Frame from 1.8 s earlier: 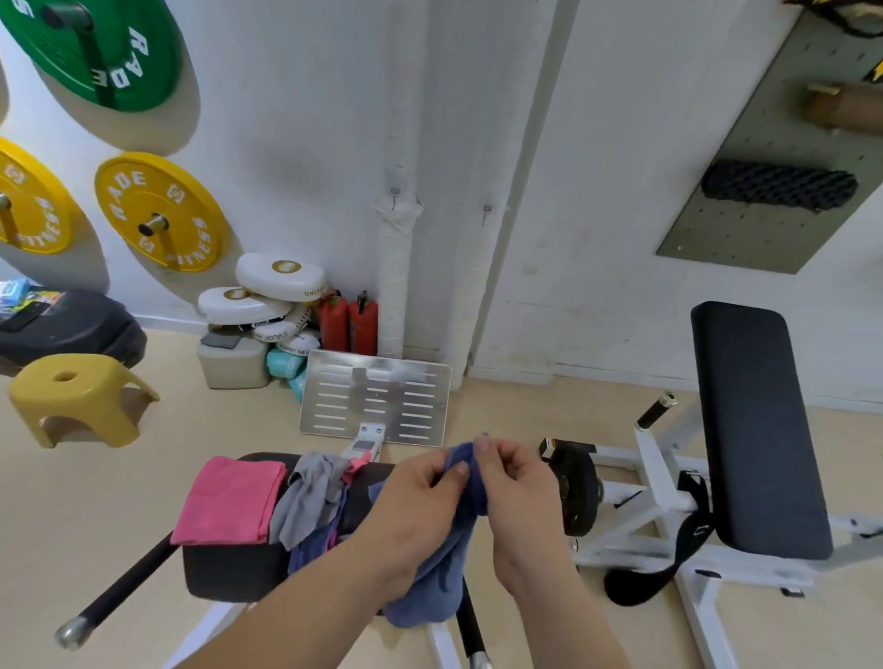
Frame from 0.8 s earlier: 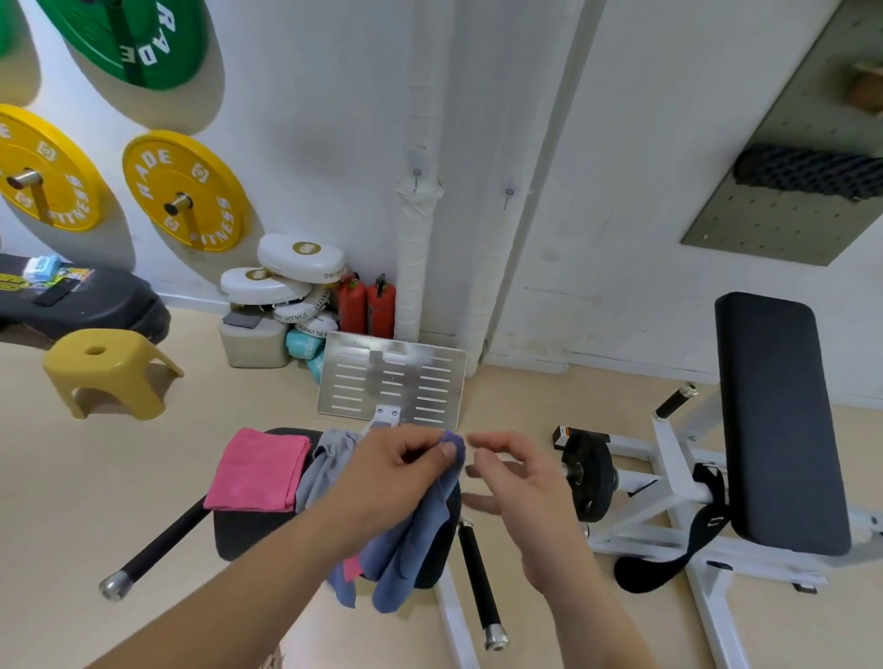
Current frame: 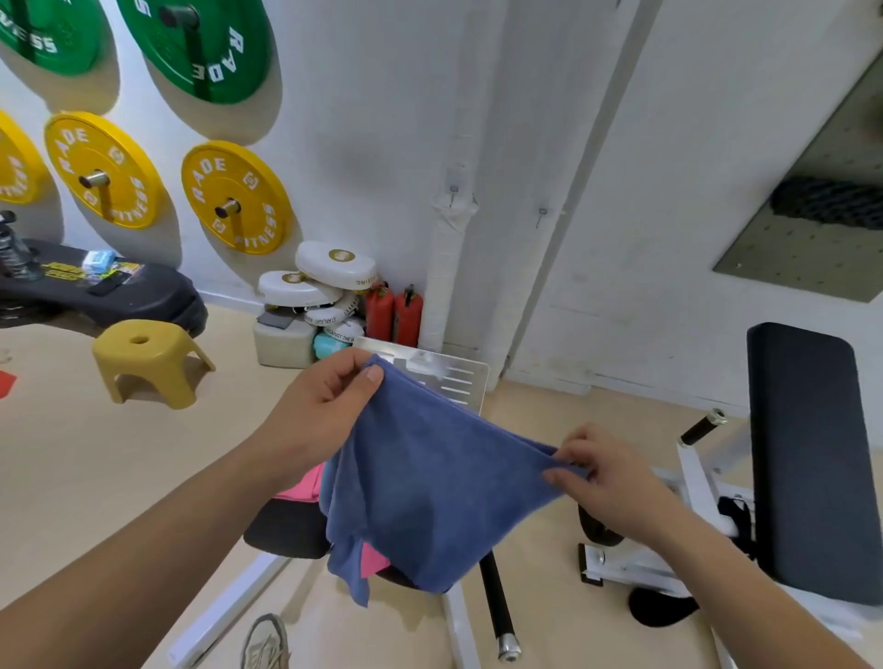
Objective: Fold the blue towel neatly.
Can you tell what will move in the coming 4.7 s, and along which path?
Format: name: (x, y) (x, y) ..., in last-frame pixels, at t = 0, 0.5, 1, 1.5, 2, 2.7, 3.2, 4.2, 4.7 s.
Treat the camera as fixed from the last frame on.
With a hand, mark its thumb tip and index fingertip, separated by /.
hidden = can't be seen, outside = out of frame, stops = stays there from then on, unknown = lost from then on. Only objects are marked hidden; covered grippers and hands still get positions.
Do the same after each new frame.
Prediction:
blue towel: (430, 480) (454, 451) (469, 449) (436, 388) (404, 483) (403, 459) (403, 460) (484, 469) (490, 475)
left hand: (373, 364)/(393, 377) (392, 359)/(414, 368) (370, 360)/(385, 368) (341, 372)/(353, 380) (315, 482)/(316, 493) (343, 425)/(343, 427) (351, 439)/(351, 438) (483, 416)/(478, 431) (492, 439)/(501, 412)
right hand: (549, 473)/(555, 482) (569, 461)/(576, 453) (587, 397)/(568, 404) (540, 416)/(525, 410) (501, 513)/(493, 525) (471, 454)/(468, 459) (468, 464)/(471, 463) (488, 421)/(487, 430) (488, 424)/(481, 433)

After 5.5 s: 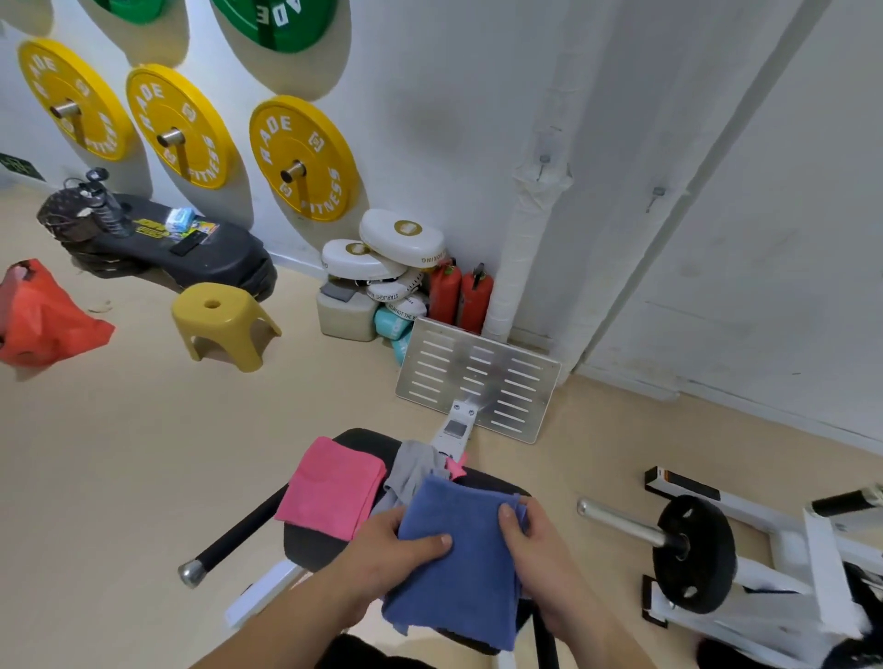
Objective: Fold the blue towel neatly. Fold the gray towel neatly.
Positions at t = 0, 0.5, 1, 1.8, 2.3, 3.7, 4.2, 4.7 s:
blue towel: (462, 559) (315, 452) (322, 463) (334, 474) (322, 484) stops
gray towel: (411, 472) (411, 472) (411, 472) (411, 472) (409, 499) (523, 615) (656, 646) outside
left hand: (456, 536)/(445, 532) (280, 445)/(286, 444) (295, 452)/(296, 444) (283, 537)/(326, 488) (310, 483)/(335, 460) (558, 561)/(526, 542) (523, 641)/(484, 605) outside
right hand: (501, 500)/(491, 511) (344, 456)/(360, 430) (350, 476)/(358, 449) (340, 481)/(359, 457) (424, 474)/(420, 483) (633, 531)/(628, 545) outside outside

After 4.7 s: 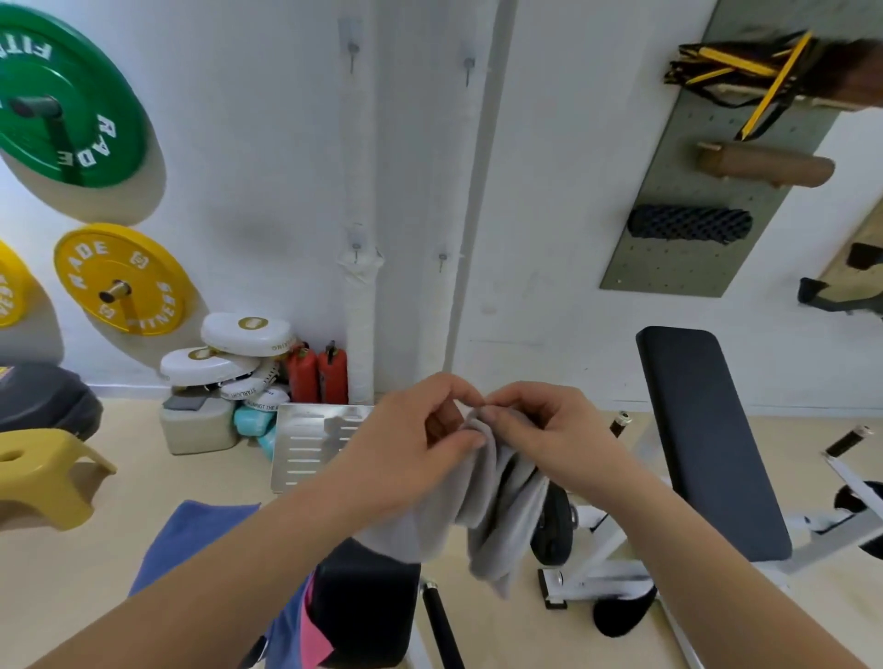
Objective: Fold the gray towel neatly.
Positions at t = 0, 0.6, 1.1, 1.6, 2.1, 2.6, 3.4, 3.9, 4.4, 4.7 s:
gray towel: (469, 503) (452, 514) (469, 517) (463, 612) (465, 629) (450, 652) (461, 604) (461, 517) (406, 555) (373, 452)
left hand: (477, 435)/(482, 415) (383, 413)/(396, 416) (351, 444)/(352, 465) (464, 502)/(482, 507) (469, 535)/(490, 529) (477, 545)/(489, 538) (407, 466)/(424, 468) (341, 436)/(358, 434) (297, 454)/(302, 454) (273, 409)/(282, 415)
right hand: (484, 410)/(479, 415) (516, 497)/(528, 502) (569, 445)/(582, 470) (485, 509)/(469, 525) (482, 539)/(466, 535) (498, 577)/(470, 544) (528, 605)/(560, 592) (606, 508)/(598, 522) (508, 460)/(503, 477) (461, 409)/(456, 422)

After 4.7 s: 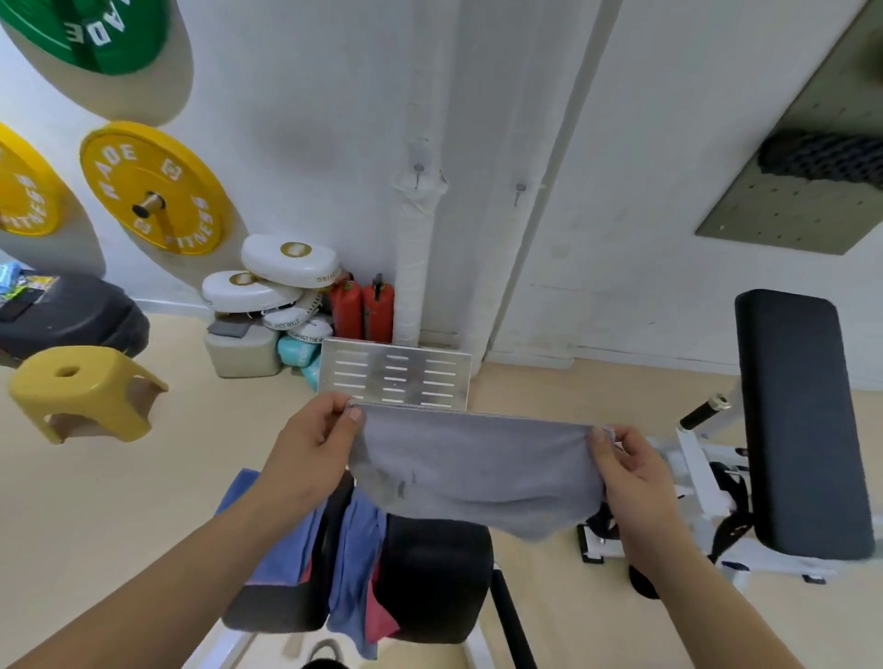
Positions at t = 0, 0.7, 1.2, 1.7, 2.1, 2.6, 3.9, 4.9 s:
gray towel: (476, 469) (422, 557) (427, 534) (422, 536) (423, 540) (466, 551) (328, 567) (257, 502)
left hand: (354, 406)/(365, 415) (316, 569)/(325, 582) (341, 501)/(341, 505) (349, 503)/(361, 491) (357, 509)/(361, 504) (415, 497)/(404, 503) (298, 530)/(306, 519) (229, 494)/(238, 459)
right hand: (593, 428)/(587, 445) (530, 574)/(532, 594) (509, 495)/(508, 506) (485, 494)/(484, 504) (481, 506)/(483, 514) (538, 507)/(540, 519) (346, 493)/(347, 482) (276, 480)/(317, 439)

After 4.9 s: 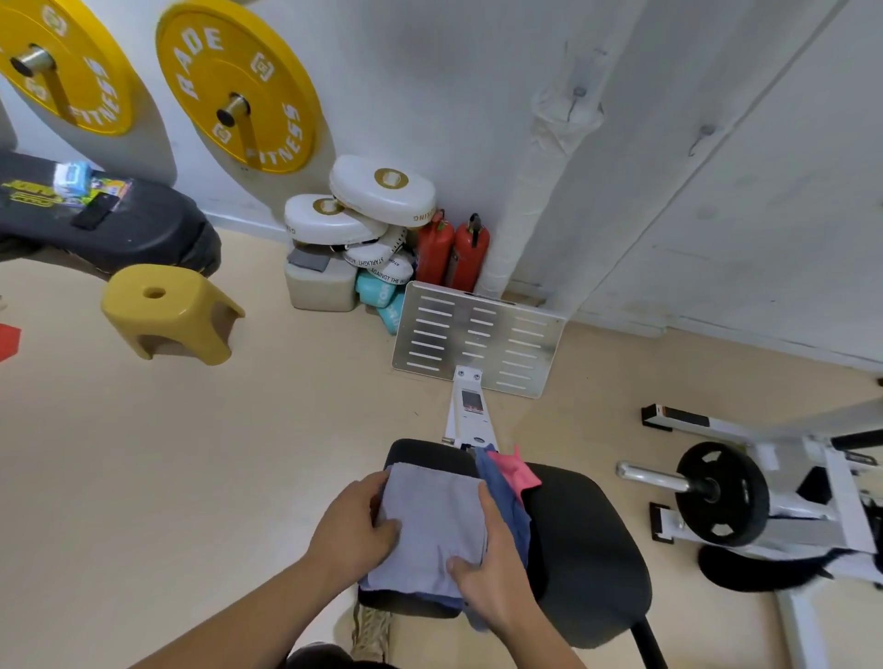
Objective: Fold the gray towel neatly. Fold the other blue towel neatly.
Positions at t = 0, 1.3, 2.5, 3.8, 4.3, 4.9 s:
blue towel: (510, 513) (496, 544) outside outside outside outside
left hand: (398, 521)/(396, 473) (436, 544)/(448, 524) outside outside outside outside
right hand: (453, 515)/(486, 462) (504, 519)/(512, 522) outside outside outside outside

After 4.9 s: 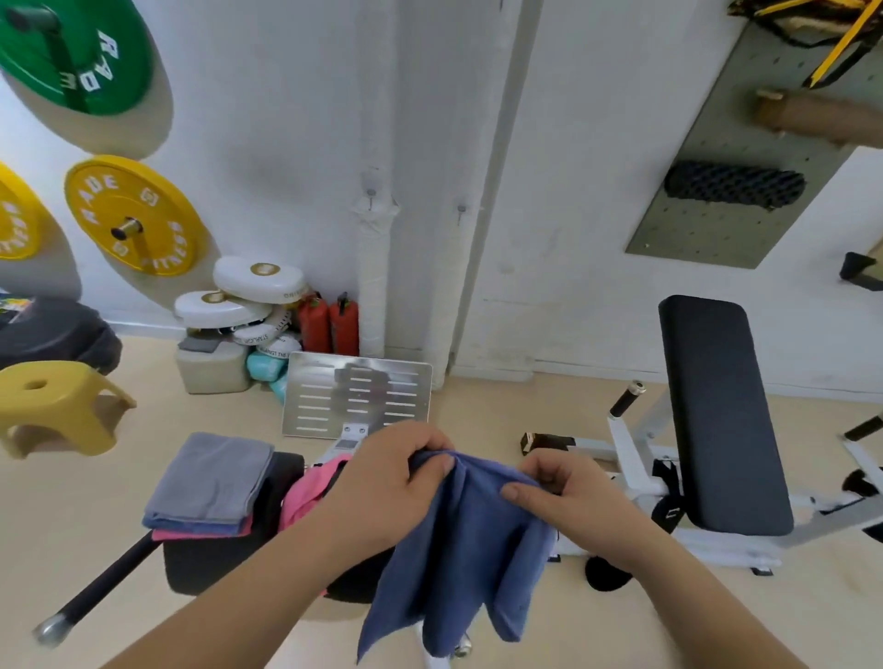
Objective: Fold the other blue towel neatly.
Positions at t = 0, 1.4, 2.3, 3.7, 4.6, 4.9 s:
blue towel: (462, 545) (468, 619) (448, 618) (395, 507) (370, 359) (368, 387)
left hand: (444, 452)/(453, 459) (477, 518)/(488, 509) (482, 514)/(500, 512) (323, 386)/(343, 395) (288, 287)/(299, 289) (270, 368)/(281, 374)
right hand: (503, 492)/(521, 499) (491, 520)/(490, 517) (489, 562)/(465, 519) (510, 525)/(475, 504) (478, 363)/(490, 361) (464, 413)/(458, 396)

